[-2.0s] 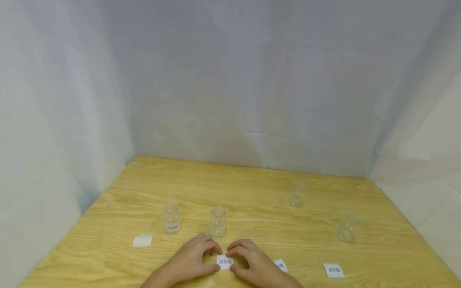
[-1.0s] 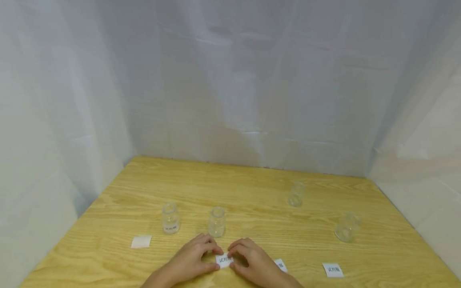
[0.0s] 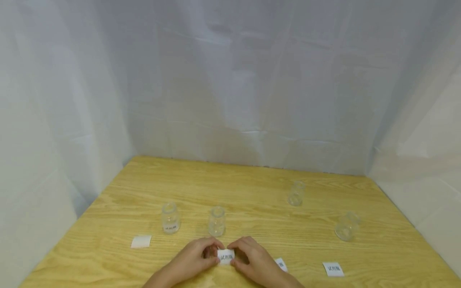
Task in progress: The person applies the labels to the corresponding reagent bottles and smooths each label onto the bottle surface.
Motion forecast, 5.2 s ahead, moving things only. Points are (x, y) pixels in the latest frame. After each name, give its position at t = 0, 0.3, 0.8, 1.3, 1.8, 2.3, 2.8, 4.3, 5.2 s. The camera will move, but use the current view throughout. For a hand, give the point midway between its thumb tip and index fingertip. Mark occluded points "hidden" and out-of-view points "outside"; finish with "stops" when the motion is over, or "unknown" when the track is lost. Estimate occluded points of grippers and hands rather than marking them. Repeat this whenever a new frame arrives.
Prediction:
white printed label: (226, 257) (228, 254) (230, 255) (228, 257) (229, 256) (231, 254) (229, 249) (231, 243) (230, 244)
blank label backing paper: hidden hidden hidden hidden hidden hidden (225, 248) (199, 253) (202, 255)
left hand: (217, 251) (218, 246) (218, 249) (219, 250) (222, 256) (222, 251) (217, 245) (188, 243) (196, 237)
right hand: (224, 250) (225, 246) (228, 243) (225, 249) (222, 256) (226, 251) (230, 244) (233, 238) (232, 239)

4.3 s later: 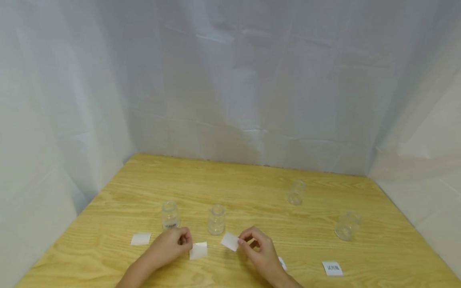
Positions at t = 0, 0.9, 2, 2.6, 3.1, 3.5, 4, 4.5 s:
white printed label: (230, 242) (230, 242) (233, 248) (232, 246) (231, 240) (230, 240) (222, 234) (217, 232)
left hand: (187, 241) (196, 235) (227, 246) (225, 244) (221, 239) (218, 234) (211, 230) (205, 229)
right hand: (232, 237) (232, 237) (229, 241) (230, 238) (233, 235) (232, 236) (223, 230) (218, 228)

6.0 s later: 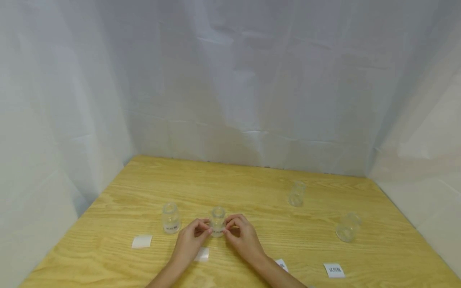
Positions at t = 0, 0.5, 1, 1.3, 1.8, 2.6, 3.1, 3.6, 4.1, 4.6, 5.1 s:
left hand: (206, 226) (205, 226) (209, 217) (210, 218) (208, 217) (210, 221) (209, 221) (209, 219) (209, 218) (208, 216) (210, 204)
right hand: (219, 227) (221, 226) (215, 219) (215, 220) (217, 221) (215, 223) (217, 222) (218, 221) (218, 220) (221, 221) (239, 206)

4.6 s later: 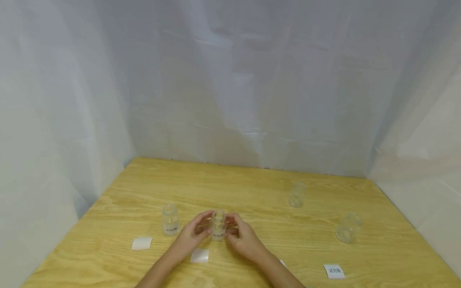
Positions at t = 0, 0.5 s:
left hand: (208, 218) (209, 205)
right hand: (220, 222) (239, 207)

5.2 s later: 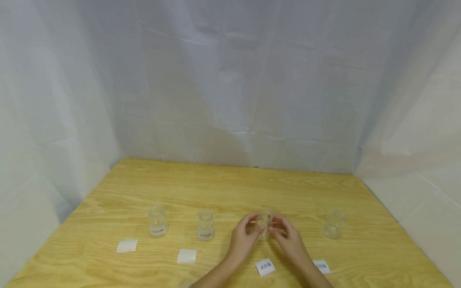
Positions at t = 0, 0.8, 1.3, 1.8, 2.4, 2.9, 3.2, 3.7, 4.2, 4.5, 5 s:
white printed label: (265, 267) (265, 267) (265, 267) (265, 267) (265, 263) (265, 263) (265, 263) (265, 263) (264, 260) (264, 258) (263, 255)
left hand: (256, 216) (252, 219) (251, 220) (249, 238) (253, 258) (254, 259) (253, 259) (254, 259) (253, 256) (253, 252) (250, 249)
right hand: (262, 219) (259, 222) (259, 222) (264, 238) (258, 258) (258, 258) (258, 259) (258, 258) (258, 255) (258, 252) (257, 248)

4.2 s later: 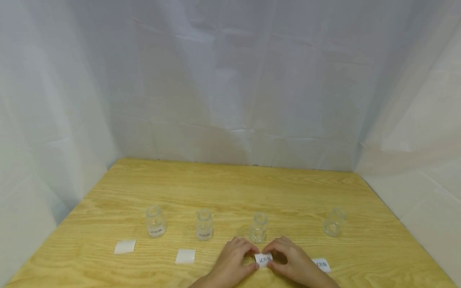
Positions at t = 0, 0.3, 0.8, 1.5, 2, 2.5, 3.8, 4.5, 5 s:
white printed label: (264, 259) (263, 257) (263, 254) (260, 253) (261, 254) (262, 254) (262, 245) stops
blank label backing paper: hidden hidden hidden hidden hidden (259, 256) (242, 256) (239, 265) (240, 265)
left hand: (253, 255) (253, 252) (250, 248) (252, 249) (254, 254) (251, 250) (229, 245) (225, 252) (228, 248)
right hand: (257, 254) (257, 251) (256, 248) (256, 251) (255, 254) (258, 251) (264, 241) stops

